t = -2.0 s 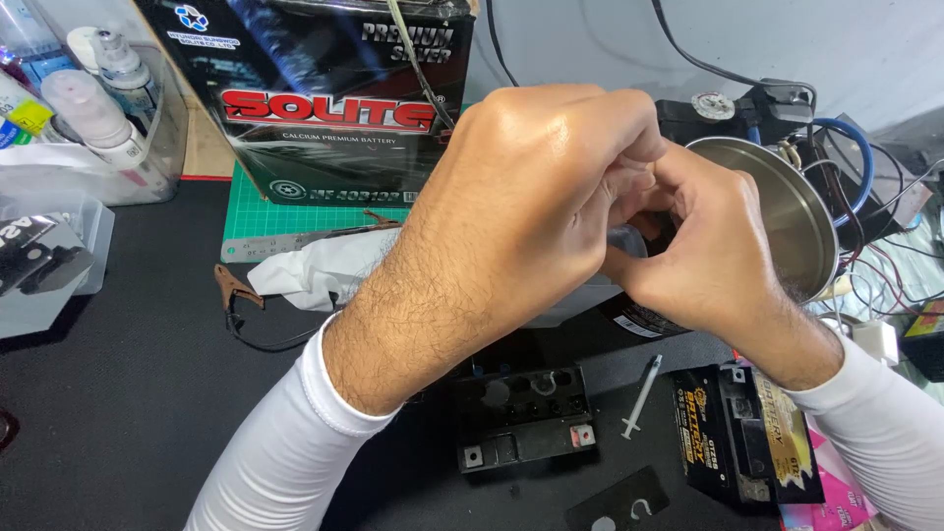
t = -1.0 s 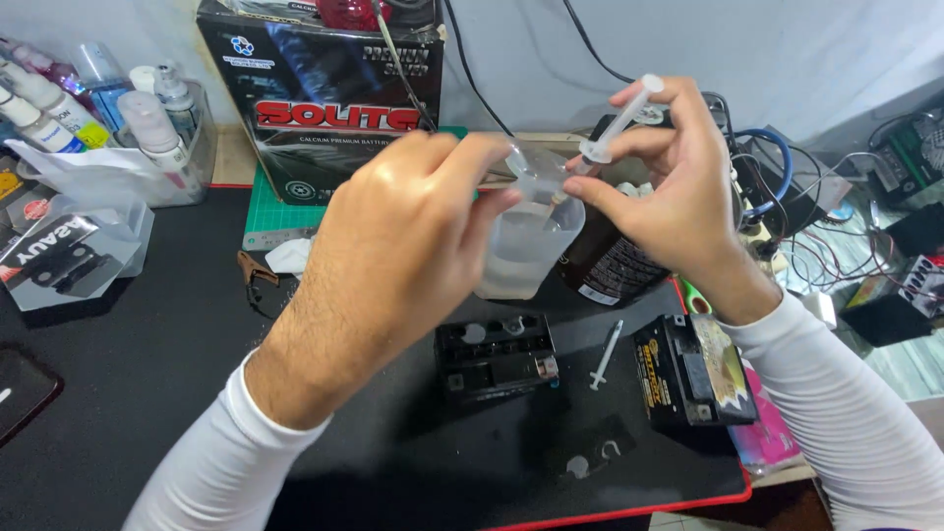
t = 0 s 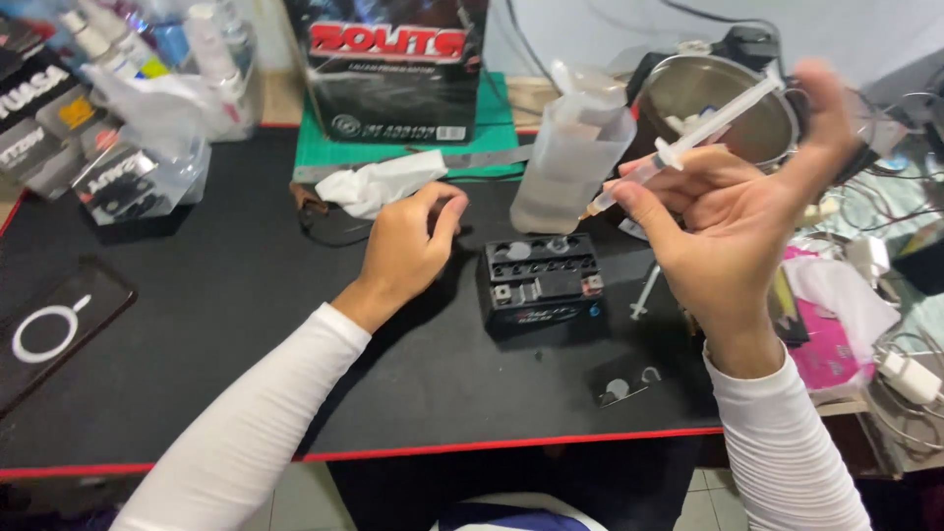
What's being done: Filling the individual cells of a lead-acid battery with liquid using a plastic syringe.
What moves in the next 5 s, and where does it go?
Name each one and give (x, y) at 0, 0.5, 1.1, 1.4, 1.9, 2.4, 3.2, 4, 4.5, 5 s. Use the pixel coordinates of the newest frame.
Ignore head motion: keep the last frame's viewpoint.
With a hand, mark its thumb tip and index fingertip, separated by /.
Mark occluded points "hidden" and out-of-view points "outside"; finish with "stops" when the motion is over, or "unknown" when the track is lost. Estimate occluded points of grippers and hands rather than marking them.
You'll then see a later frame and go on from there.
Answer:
large clear plastic syringe with needle: (664, 159) (607, 198) (590, 217) (582, 237) (581, 244) (575, 252) (565, 249) stops
left hand: (458, 202)/(463, 203) (452, 314)/(486, 229) (503, 312)/(492, 234) stops
right hand: (614, 180)/(791, 75) (570, 208)/(680, 134) (553, 236)/(578, 225) (542, 248)/(564, 253) (540, 250)/(558, 255) (548, 252)/(560, 252) (545, 243)/(545, 249) (546, 237)/(549, 250) (548, 234)/(546, 253) (545, 237)/(546, 245)

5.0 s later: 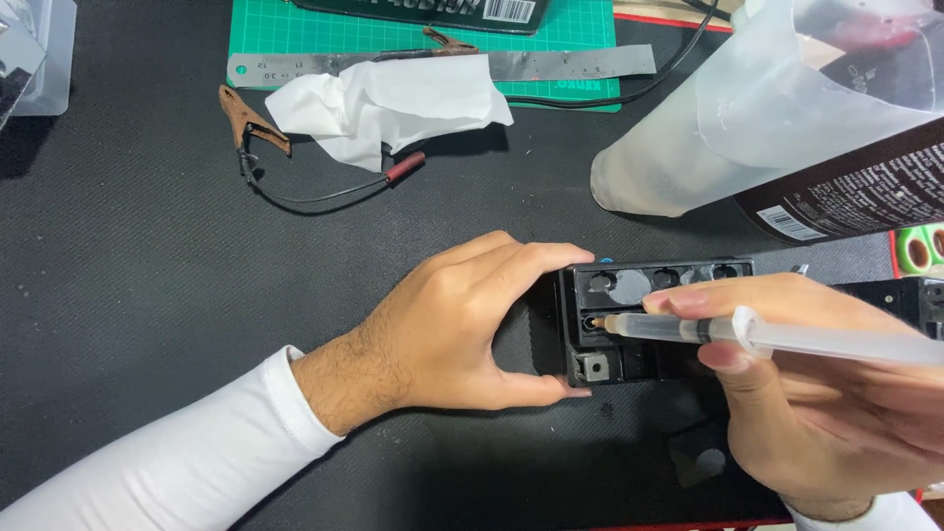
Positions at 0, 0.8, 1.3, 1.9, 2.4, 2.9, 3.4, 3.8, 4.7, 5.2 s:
large clear plastic syringe with needle: (740, 332) (745, 331) (758, 334) (778, 340) (780, 340) (788, 344) (790, 347) stops
right hand: (711, 308)/(689, 300) (721, 306)/(698, 299) (732, 310)/(715, 300) (764, 307)/(711, 309) (768, 320)/(715, 312) (768, 324)/(718, 319) (767, 330)/(710, 331) (767, 338)/(708, 327) (761, 331)/(710, 326) (769, 339)/(713, 324)

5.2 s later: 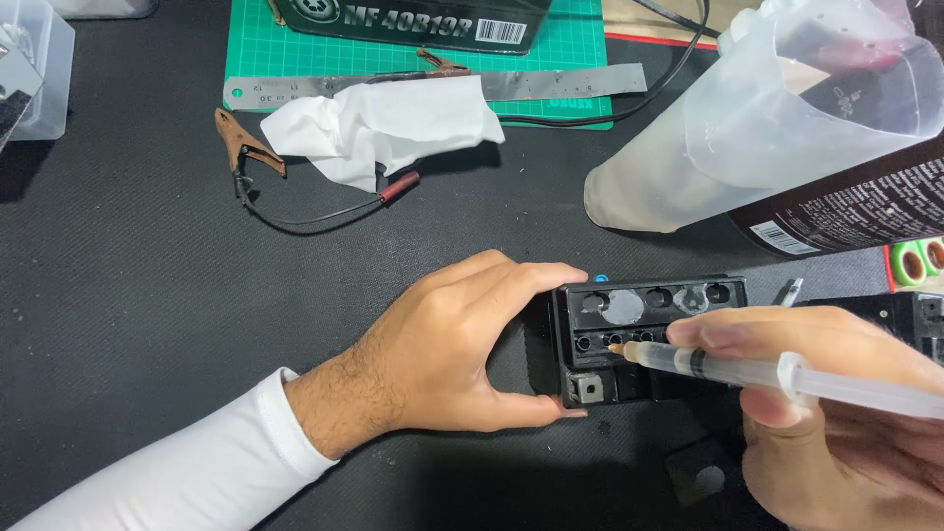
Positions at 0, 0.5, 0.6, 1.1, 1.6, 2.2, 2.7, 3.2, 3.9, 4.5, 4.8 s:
large clear plastic syringe with needle: (779, 378) (777, 376) (777, 376) (774, 376) (773, 379) (767, 381) (763, 378) (764, 378) (819, 376) (834, 345) (819, 332)
right hand: (758, 365)/(704, 346) (754, 363)/(701, 348) (752, 359)/(704, 347) (750, 365)/(701, 350) (754, 362)/(705, 349) (757, 373)/(706, 357) (747, 370)/(700, 350) (754, 369)/(706, 366) (821, 390)/(751, 339) (917, 384)/(879, 309) (867, 356)/(885, 335)

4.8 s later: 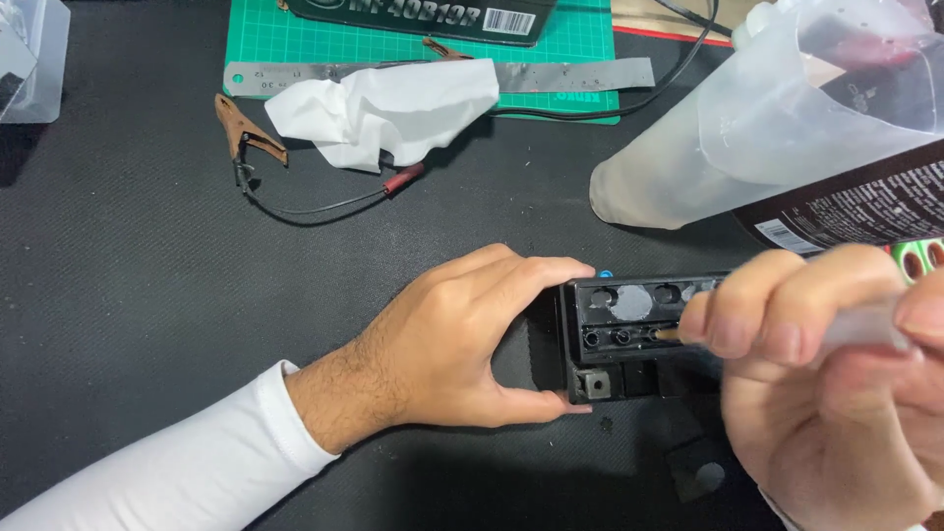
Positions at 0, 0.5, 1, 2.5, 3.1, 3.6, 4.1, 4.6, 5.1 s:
large clear plastic syringe with needle: (833, 329) (802, 307) (786, 356) (739, 342) (844, 325) (911, 306) (853, 508) (654, 460) (637, 445)
left hand: (585, 406)/(586, 275) (584, 409)/(584, 278) (580, 409)/(584, 278) (580, 411)/(584, 279) (534, 282)/(521, 185) (433, 170)/(418, 147) outside/(727, 515) outside outside
right hand: (881, 353)/(901, 332) (938, 314)/(823, 267) (900, 372)/(815, 335) (824, 311)/(788, 324) outside/(903, 321) outside (798, 522)/(929, 514) outside/(681, 513) (634, 527)/(644, 476)

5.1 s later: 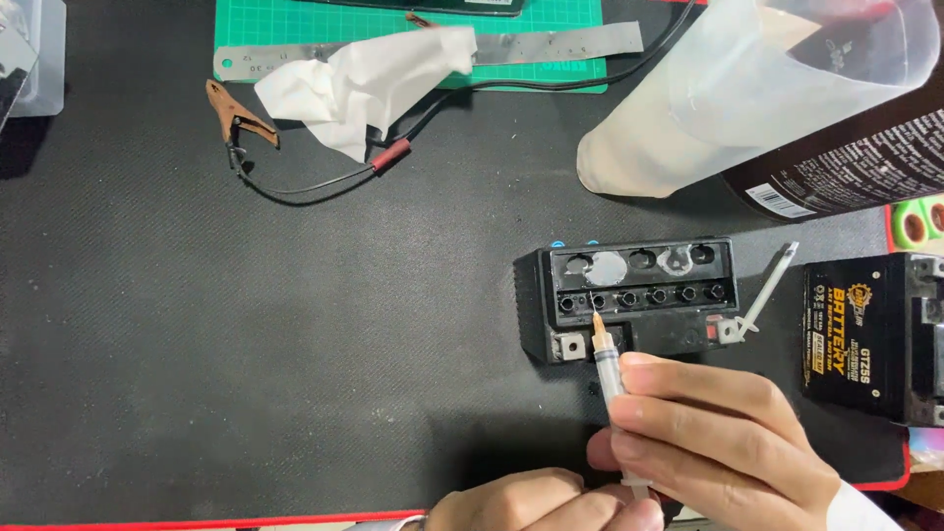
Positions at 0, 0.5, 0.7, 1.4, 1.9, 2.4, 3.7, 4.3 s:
large clear plastic syringe with needle: (617, 406) (616, 402) (615, 401) (614, 402) (616, 411) (614, 422) (614, 425) (612, 430)
left hand: (617, 520)/(636, 499) (623, 479)/(634, 486) (624, 478)/(637, 483) (606, 482)/(631, 482) (630, 489)/(643, 492) (642, 491)/(638, 520) (648, 510)/outside (650, 520)/outside
right hand: (606, 478)/(610, 430) (596, 453)/(606, 419) (596, 456)/(605, 420) (601, 460)/(603, 411) (605, 457)/(604, 419) (596, 439)/(605, 425) (595, 421)/(606, 415) (591, 426)/(604, 421)

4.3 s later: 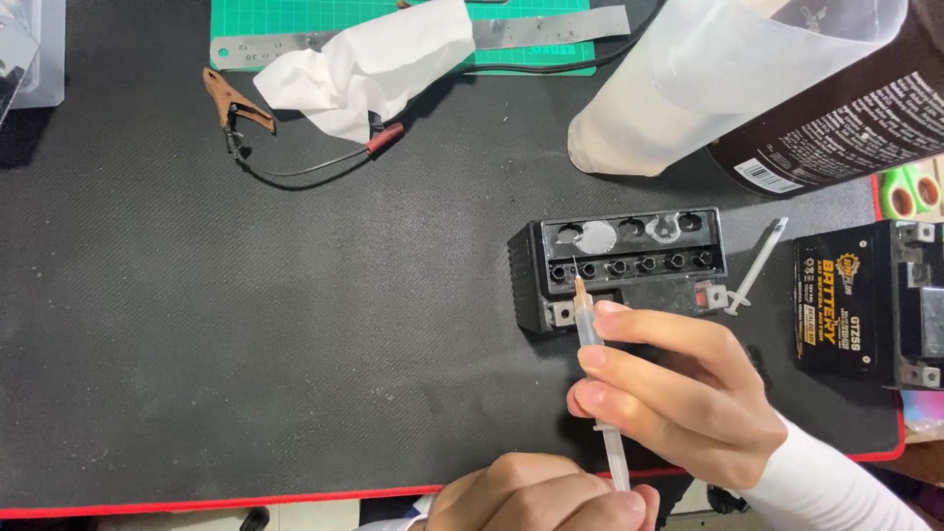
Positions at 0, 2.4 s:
large clear plastic syringe with needle: (600, 386) (641, 360)
right hand: (581, 386)/(592, 378) (610, 371)/(621, 352)

